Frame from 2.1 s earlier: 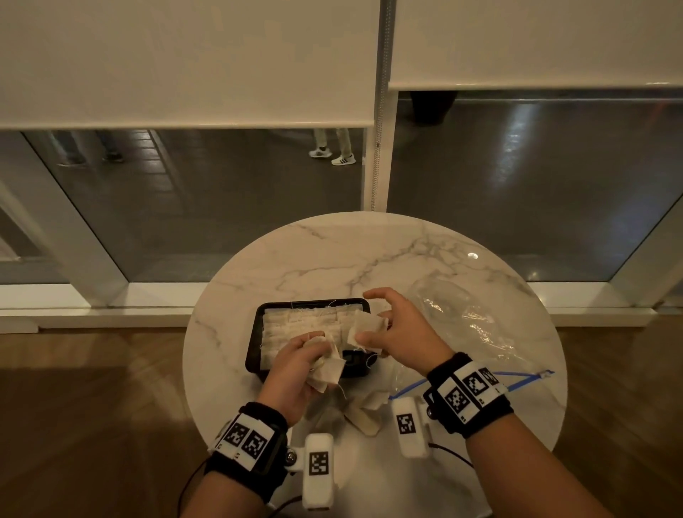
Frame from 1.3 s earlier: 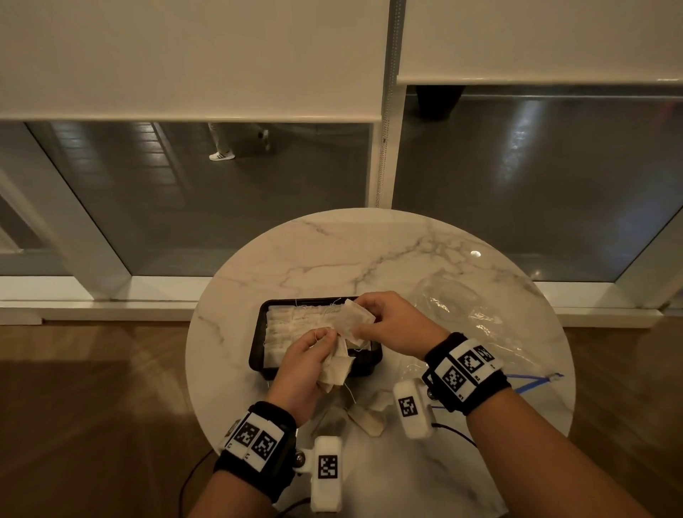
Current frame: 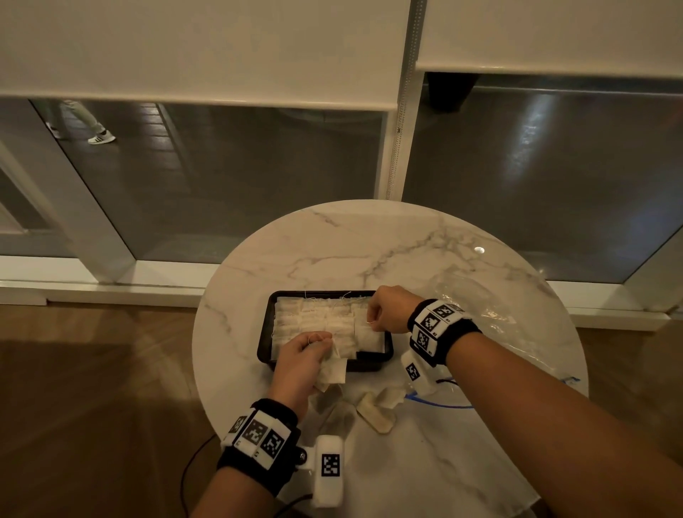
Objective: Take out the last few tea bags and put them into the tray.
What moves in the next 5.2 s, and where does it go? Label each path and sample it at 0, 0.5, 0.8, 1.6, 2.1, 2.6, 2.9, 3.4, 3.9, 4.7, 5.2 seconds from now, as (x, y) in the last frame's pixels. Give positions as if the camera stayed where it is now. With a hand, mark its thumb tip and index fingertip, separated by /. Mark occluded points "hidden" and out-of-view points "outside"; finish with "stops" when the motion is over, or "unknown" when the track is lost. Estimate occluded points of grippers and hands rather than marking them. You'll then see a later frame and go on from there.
bunch of white tea bags: (332, 368) (332, 369) (331, 368) (333, 369) (331, 364) (357, 366) (343, 357) (330, 361) (338, 383) (342, 385) (332, 377)
white tea bag: hidden hidden hidden hidden hidden hidden (372, 362) (381, 370) (378, 352) (369, 346) (369, 321)
left hand: (329, 341)/(334, 335) (329, 342)/(334, 337) (329, 343)/(333, 336) (331, 342)/(336, 337) (331, 338)/(335, 331) (348, 335)/(358, 322) (343, 356)/(343, 318) (327, 366)/(325, 333) (338, 369)/(353, 360) (358, 343)/(363, 345) (336, 342)/(337, 343)
right hand: (372, 326)/(370, 324) (373, 322)/(368, 321) (376, 323)/(369, 324) (361, 350)/(372, 327) (367, 302)/(378, 299) (357, 353)/(369, 345) (374, 351)/(379, 334) (391, 375)/(382, 356) (385, 363)/(380, 341) (367, 334)/(365, 343) (373, 314)/(377, 311)

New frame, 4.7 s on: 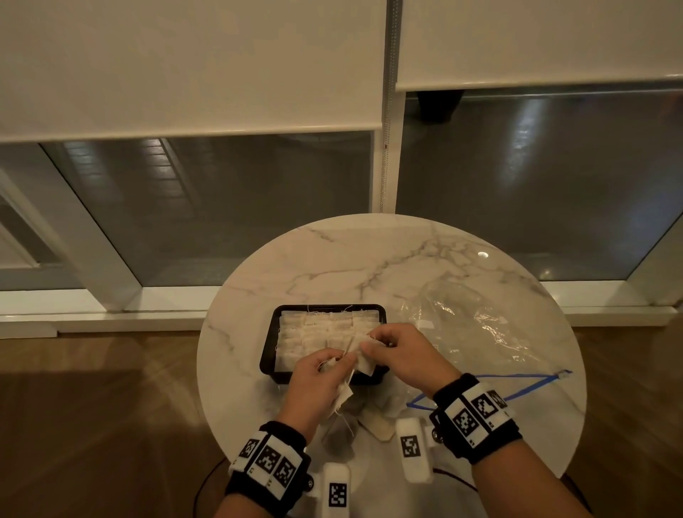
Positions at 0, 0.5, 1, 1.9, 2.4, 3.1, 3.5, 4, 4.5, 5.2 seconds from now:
bunch of white tea bags: (339, 393) (330, 387) (334, 388) (328, 384) (352, 381) (354, 378) (353, 381) (347, 411) hidden hidden
white tea bag: (363, 354) (364, 330) (367, 348) (366, 352) hidden hidden hidden hidden hidden hidden
white tea bag: hidden hidden hidden hidden hidden (368, 350) (374, 350) (381, 354) (380, 335) (372, 352)
left hand: (353, 352)/(358, 354) (332, 352)/(334, 354) (333, 354)/(337, 356) (323, 340)/(333, 345) (355, 356)/(342, 333) (354, 356)/(342, 336) (355, 358)/(343, 336) (350, 381)/(350, 366) (357, 385)/(357, 371) (351, 360)/(347, 367)
right hand: (361, 343)/(360, 351) (367, 323)/(371, 321) (369, 344)/(368, 336) (346, 315)/(351, 315) (357, 352)/(354, 366) (373, 344)/(375, 323) (365, 353)/(366, 341) (381, 360)/(380, 333) (386, 331)/(376, 324) (371, 343)/(361, 342)

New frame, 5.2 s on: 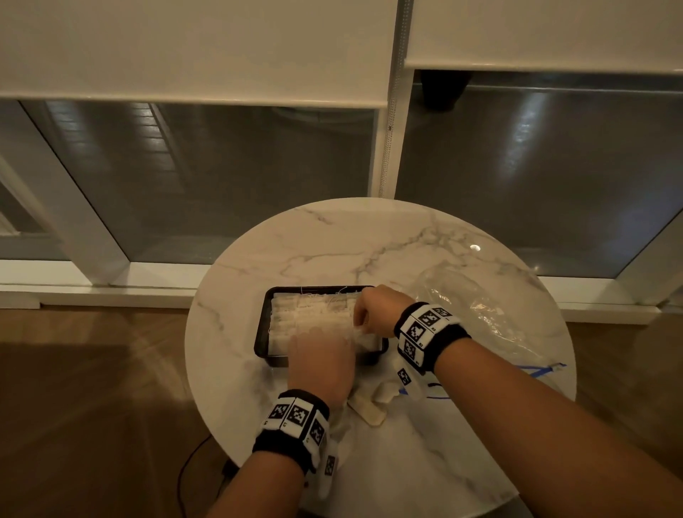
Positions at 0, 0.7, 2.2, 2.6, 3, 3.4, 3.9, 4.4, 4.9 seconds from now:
white tea bag: hidden hidden hidden (334, 420) (331, 410) (346, 376) (353, 347) (370, 308) (364, 329)
left hand: (345, 344)/(340, 351) (345, 346)/(341, 350) (332, 367)/(335, 369) (331, 403)/(333, 399) (328, 390)/(330, 392) (339, 357)/(348, 362) (342, 333)/(343, 336) (340, 330)/(340, 330) (339, 344)/(340, 363)
right hand: (366, 328)/(355, 327) (366, 318)/(348, 316) (356, 378)/(345, 373) (342, 440)/(333, 410) (340, 412)/(338, 410) (351, 378)/(346, 355) (366, 337)/(361, 345) (381, 302)/(381, 305) (369, 316)/(366, 316)

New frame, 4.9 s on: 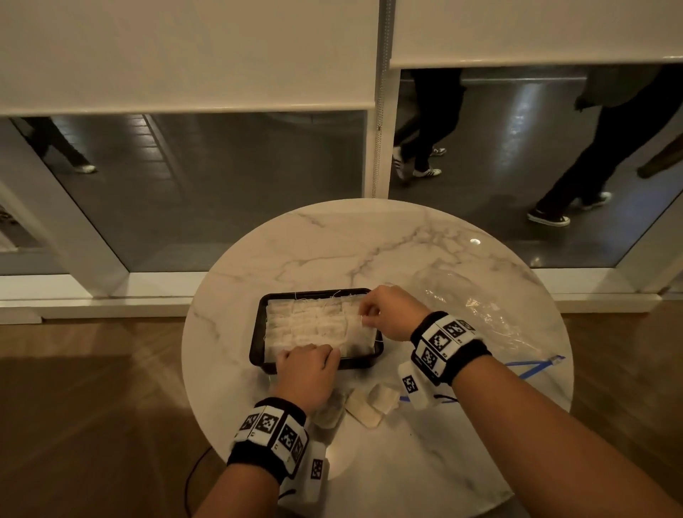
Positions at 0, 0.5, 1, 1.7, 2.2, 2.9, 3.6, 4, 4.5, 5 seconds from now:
white tea bag: (384, 398) (384, 398) (384, 398) (384, 398) (384, 398) (384, 398) (384, 398) (383, 395) (383, 391) (371, 365)
white tea bag: (331, 409) (331, 409) (331, 409) (331, 409) (331, 409) (331, 409) (331, 409) (331, 408) (329, 395) (315, 382)
clear zip bag with blue seal: (477, 323) (477, 323) (477, 323) (477, 323) (477, 323) (477, 323) (477, 323) (461, 330) (454, 321) (454, 321)
left hand: (334, 347)/(335, 367) (338, 360)/(338, 350) (337, 352)/(333, 360) (335, 353)/(330, 354) (332, 355)/(330, 355) (305, 359)/(300, 365) (308, 350)/(306, 353) (341, 437)/(325, 412) (329, 385)/(327, 391) (309, 360)/(315, 365)
right hand: (363, 318)/(360, 319) (365, 335)/(359, 337) (342, 340)/(354, 356) (334, 337)/(352, 368) (335, 337)/(351, 367) (314, 363)/(334, 367) (363, 335)/(362, 328) (365, 405)/(368, 395) (388, 400)/(381, 380) (376, 362)/(373, 362)

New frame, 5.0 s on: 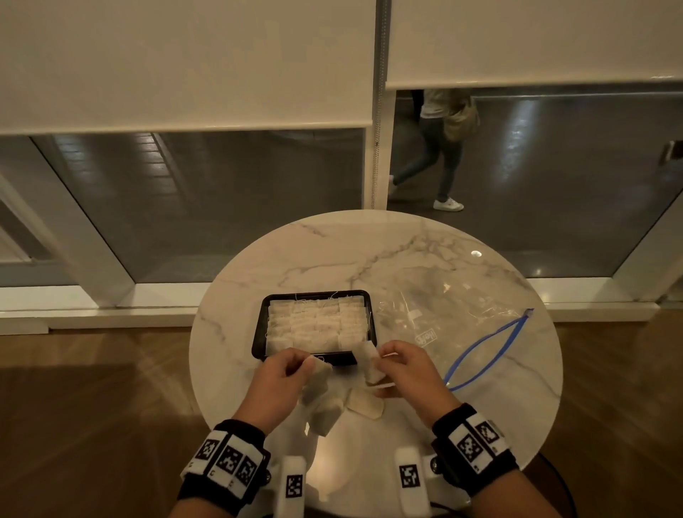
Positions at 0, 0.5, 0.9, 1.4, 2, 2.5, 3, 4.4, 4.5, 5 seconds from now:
white tea bag: (368, 362) (354, 369) (342, 357) (343, 335) (292, 330) (274, 341) (272, 342) (281, 339) (281, 339) hidden
left hand: (310, 358)/(316, 363) (337, 354)/(345, 350) (328, 354)/(333, 354) (284, 339)/(285, 334) (281, 349)/(268, 332) (280, 348)/(260, 328) (282, 350)/(267, 334) (281, 347)/(282, 349) (283, 344)/(282, 344) (310, 363)/(310, 368)
right hand: (373, 359)/(371, 360) (356, 359)/(347, 354) (359, 359)/(355, 361) (361, 328)/(361, 332) (302, 318)/(296, 316) (281, 337)/(276, 336) (280, 343)/(272, 333) (316, 319)/(314, 315) (325, 320)/(323, 317) (349, 363)/(347, 358)

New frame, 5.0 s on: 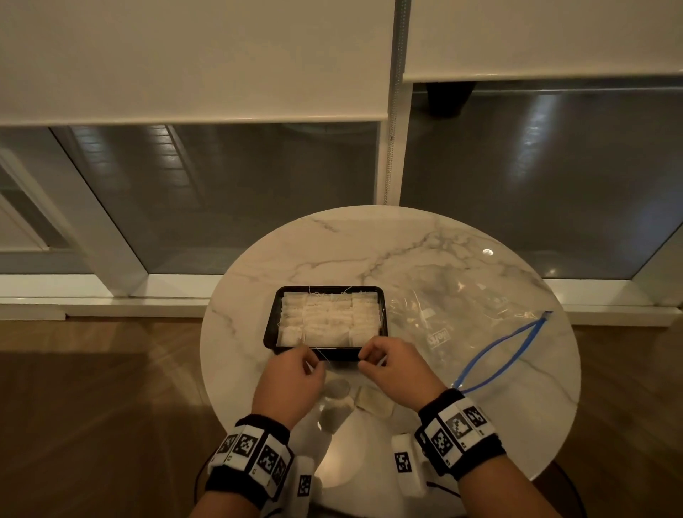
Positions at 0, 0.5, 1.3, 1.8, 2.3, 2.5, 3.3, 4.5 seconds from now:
white tea bag: (336, 387) (336, 387) (324, 388) (315, 389) stops
white tea bag: (374, 402) (372, 401) (377, 395) (377, 371) (358, 345) (352, 331) (304, 332) (324, 327)
left hand: (321, 360)/(321, 365) (330, 384)/(326, 367) (314, 381)/(313, 385) (310, 345)/(305, 338) (312, 342)/(306, 349) (312, 344)/(304, 352) (314, 340)/(298, 333) (315, 330)/(307, 325)
right hand: (360, 361)/(358, 356) (381, 406)/(386, 385) (386, 400)/(395, 386) (374, 372)/(368, 357) (357, 340)/(354, 338) (353, 317)/(353, 318) (307, 324)/(309, 327) (332, 314)/(326, 315)

